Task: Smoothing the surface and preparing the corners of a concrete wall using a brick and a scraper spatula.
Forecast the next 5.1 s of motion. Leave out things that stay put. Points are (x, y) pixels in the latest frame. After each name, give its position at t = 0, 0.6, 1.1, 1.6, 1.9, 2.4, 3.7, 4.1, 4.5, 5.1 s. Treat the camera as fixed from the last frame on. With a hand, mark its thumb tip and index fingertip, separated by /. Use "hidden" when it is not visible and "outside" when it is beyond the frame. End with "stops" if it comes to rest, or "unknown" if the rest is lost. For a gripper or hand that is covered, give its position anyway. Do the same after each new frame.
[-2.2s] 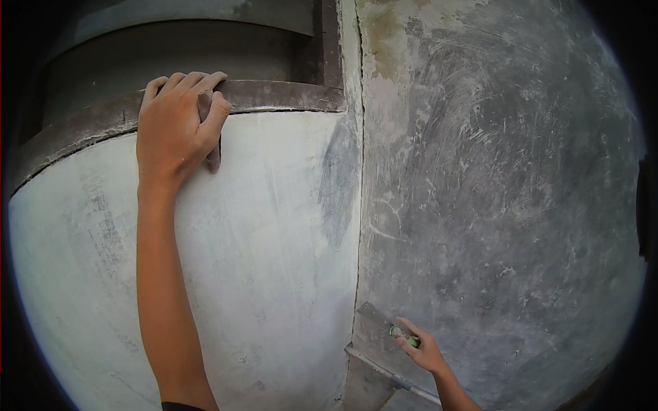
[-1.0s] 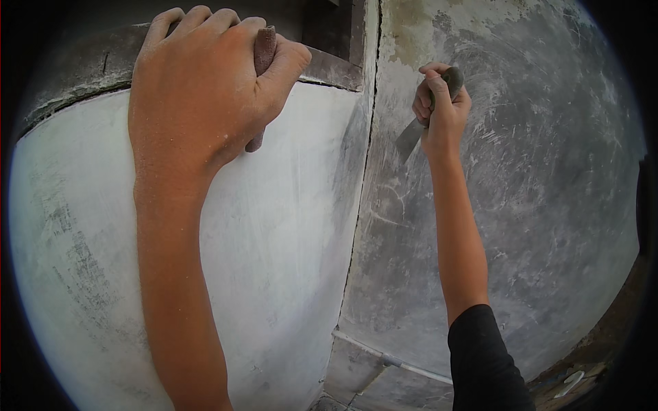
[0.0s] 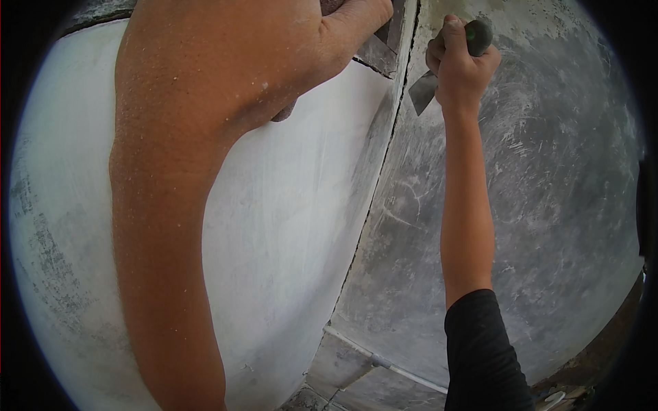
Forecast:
green-handled metal scraper: (444, 66) (450, 90) (449, 78) (442, 81) (426, 87) (436, 82) (436, 94) (445, 86) (440, 95) (456, 100)
thin reddish-brown sanding brick: (308, 46) outside (334, 6) (329, 6) (324, 14) (340, 21) (349, 18) (330, 18) (347, 17) (339, 18)
left hand: (369, 8)/(294, 22) (372, 1)/(301, 12) (369, 5)/(299, 16) (375, 4)/(299, 19) (333, 5)/outside (333, 11)/outside (336, 10)/outside (329, 6)/outside (344, 10)/outside (329, 9)/outside
right hand: (432, 23)/(431, 48) (450, 46)/(444, 76) (448, 34)/(443, 59) (430, 41)/(436, 70) (423, 41)/(429, 71) (430, 43)/(435, 73) (435, 49)/(438, 75) (430, 49)/(436, 76) (440, 54)/(439, 84) (444, 56)/(443, 86)

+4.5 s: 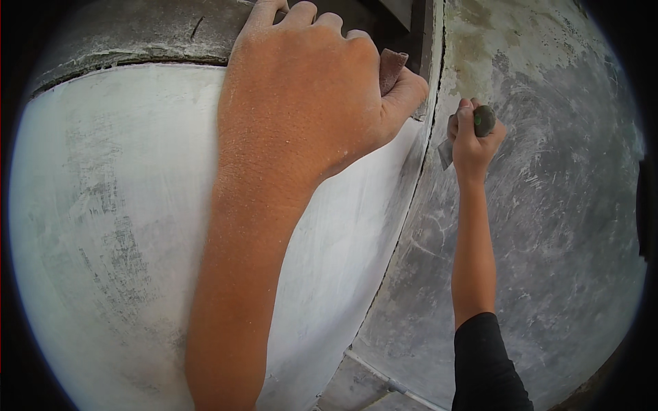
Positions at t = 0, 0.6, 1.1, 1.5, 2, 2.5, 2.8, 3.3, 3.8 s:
green-handled metal scraper: (463, 138) (477, 142) (463, 133) (474, 148) (473, 158) (476, 170) (458, 167) (472, 169) (482, 175)
thin reddish-brown sanding brick: (389, 80) (382, 79) (375, 82) (379, 77) (383, 76) (386, 76) (381, 80) stops
left hand: (387, 76)/(349, 47) (375, 73)/(343, 37) (401, 72)/(350, 78) (400, 67)/(351, 77) (397, 69)/(342, 77) (407, 70)/(348, 80) (406, 71)/(354, 81) (404, 75)/(350, 79) (405, 67)/(349, 80)
right hand: (463, 100)/(462, 127) (466, 101)/(466, 128) (456, 98)/(459, 127) (463, 112)/(464, 140) (469, 121)/(465, 150) (471, 129)/(467, 158) (474, 134)/(469, 164) (486, 142)/(476, 171) (489, 144)/(480, 173)

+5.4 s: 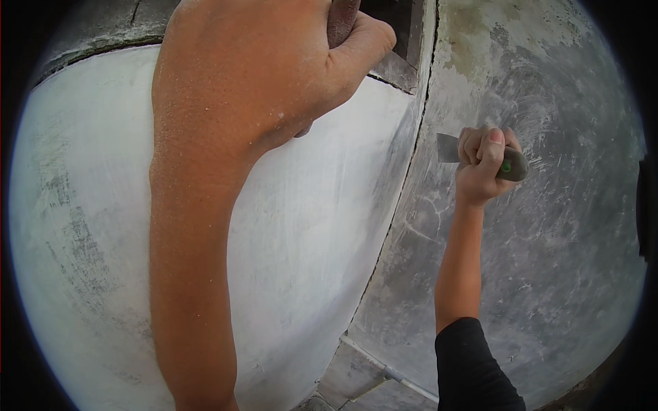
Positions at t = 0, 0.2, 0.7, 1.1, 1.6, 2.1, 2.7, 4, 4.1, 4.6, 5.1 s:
green-handled metal scraper: (479, 155) (472, 150) (454, 144) (449, 142) (455, 143) (462, 154) (448, 150) (395, 368) (392, 393) (401, 394) (406, 406)
thin reddish-brown sanding brick: (338, 35) (328, 32) (338, 31) (336, 29) (325, 33) (332, 38) (338, 38) (278, 70) (291, 65) (425, 202) (424, 200)
left hand: (370, 22)/(307, 36) (365, 20)/(305, 32) (344, 26)/(305, 3) (346, 26)/(308, 6) (360, 20)/(300, 24) (336, 28)/outside (341, 31)/(305, 1) (316, 10)/outside (344, 20)/(327, 1) (431, 185)/(434, 143) (427, 183)/(422, 141)
right hand: (465, 109)/(462, 142) (475, 117)/(469, 149) (465, 114)/(460, 146) (454, 109)/(452, 140) (469, 114)/(465, 147) (457, 118)/(451, 147) (462, 127)/(453, 154) (384, 363)/(387, 369) (378, 391)/(380, 388) (391, 391)/(393, 393) (395, 408)/(395, 402)

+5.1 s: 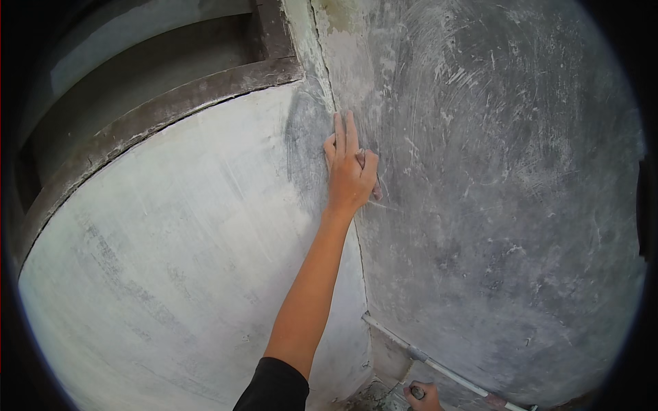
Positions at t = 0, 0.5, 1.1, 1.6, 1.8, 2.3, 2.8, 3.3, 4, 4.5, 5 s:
green-handled metal scraper: (415, 391) (427, 371) (380, 147) (372, 135) (372, 138) (367, 140) (366, 137) (359, 138) (359, 141) (361, 135) (378, 132)
thin reddish-brown sanding brick: (369, 173) (349, 290) (358, 196) hidden hidden hidden hidden hidden hidden hidden hidden
left hand: (368, 155)/(348, 117) (354, 279)/(364, 264) (357, 187)/(350, 153) (365, 146)/(347, 123) (365, 147)/(349, 123) (356, 147)/(346, 122) (358, 143)/(347, 118) (356, 141)/(346, 118) (356, 142)/(349, 117) (358, 147)/(350, 123) (361, 151)/(352, 121)
right hand: (402, 393)/(405, 386) (420, 367)/(421, 369) (415, 179)/(377, 146) (400, 137)/(361, 120) (400, 141)/(365, 125) (388, 149)/(357, 128) (392, 144)/(365, 125) (388, 144)/(367, 129) (386, 150)/(372, 135) (382, 141)/(380, 137) (402, 142)/(391, 129)

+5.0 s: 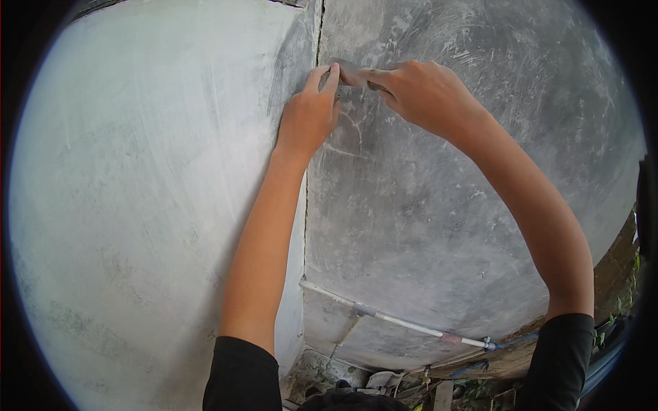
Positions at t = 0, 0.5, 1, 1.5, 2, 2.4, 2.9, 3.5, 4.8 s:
green-handled metal scraper: (367, 78) (441, 275) (480, 83) (349, 7) (343, 9) (345, 15) (347, 21) (337, 20) (340, 29)
thin reddish-brown sanding brick: hidden hidden outside (275, 5) outside outside outside outside outside
left hand: (329, 97)/(328, 63) (327, 90)/(315, 50) outside outside outside outside outside outside outside
right hand: (394, 92)/(380, 78) (453, 288)/(463, 267) (463, 54)/(453, 60) outside/(338, 10) outside/(338, 3) outside/(345, 6) outside/(346, 14) outside/(343, 15) outside/(354, 26)

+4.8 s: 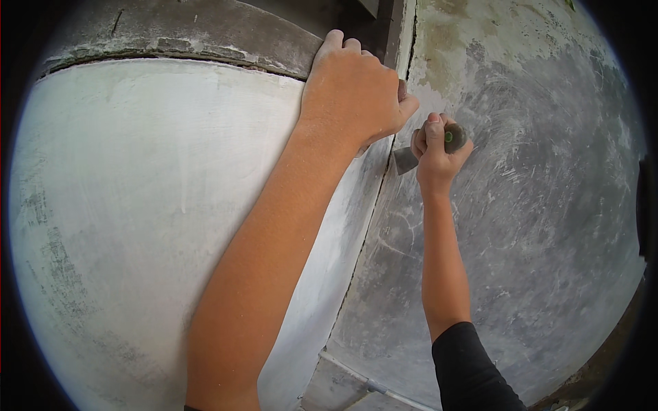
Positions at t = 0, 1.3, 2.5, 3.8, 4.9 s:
green-handled metal scraper: (428, 149) (430, 159) (432, 143) (441, 150) (437, 137)
right hand: (440, 115)/(438, 148) (435, 128)/(435, 162) (442, 104)/(439, 134) (452, 119)/(446, 155) (437, 94)/(437, 128)

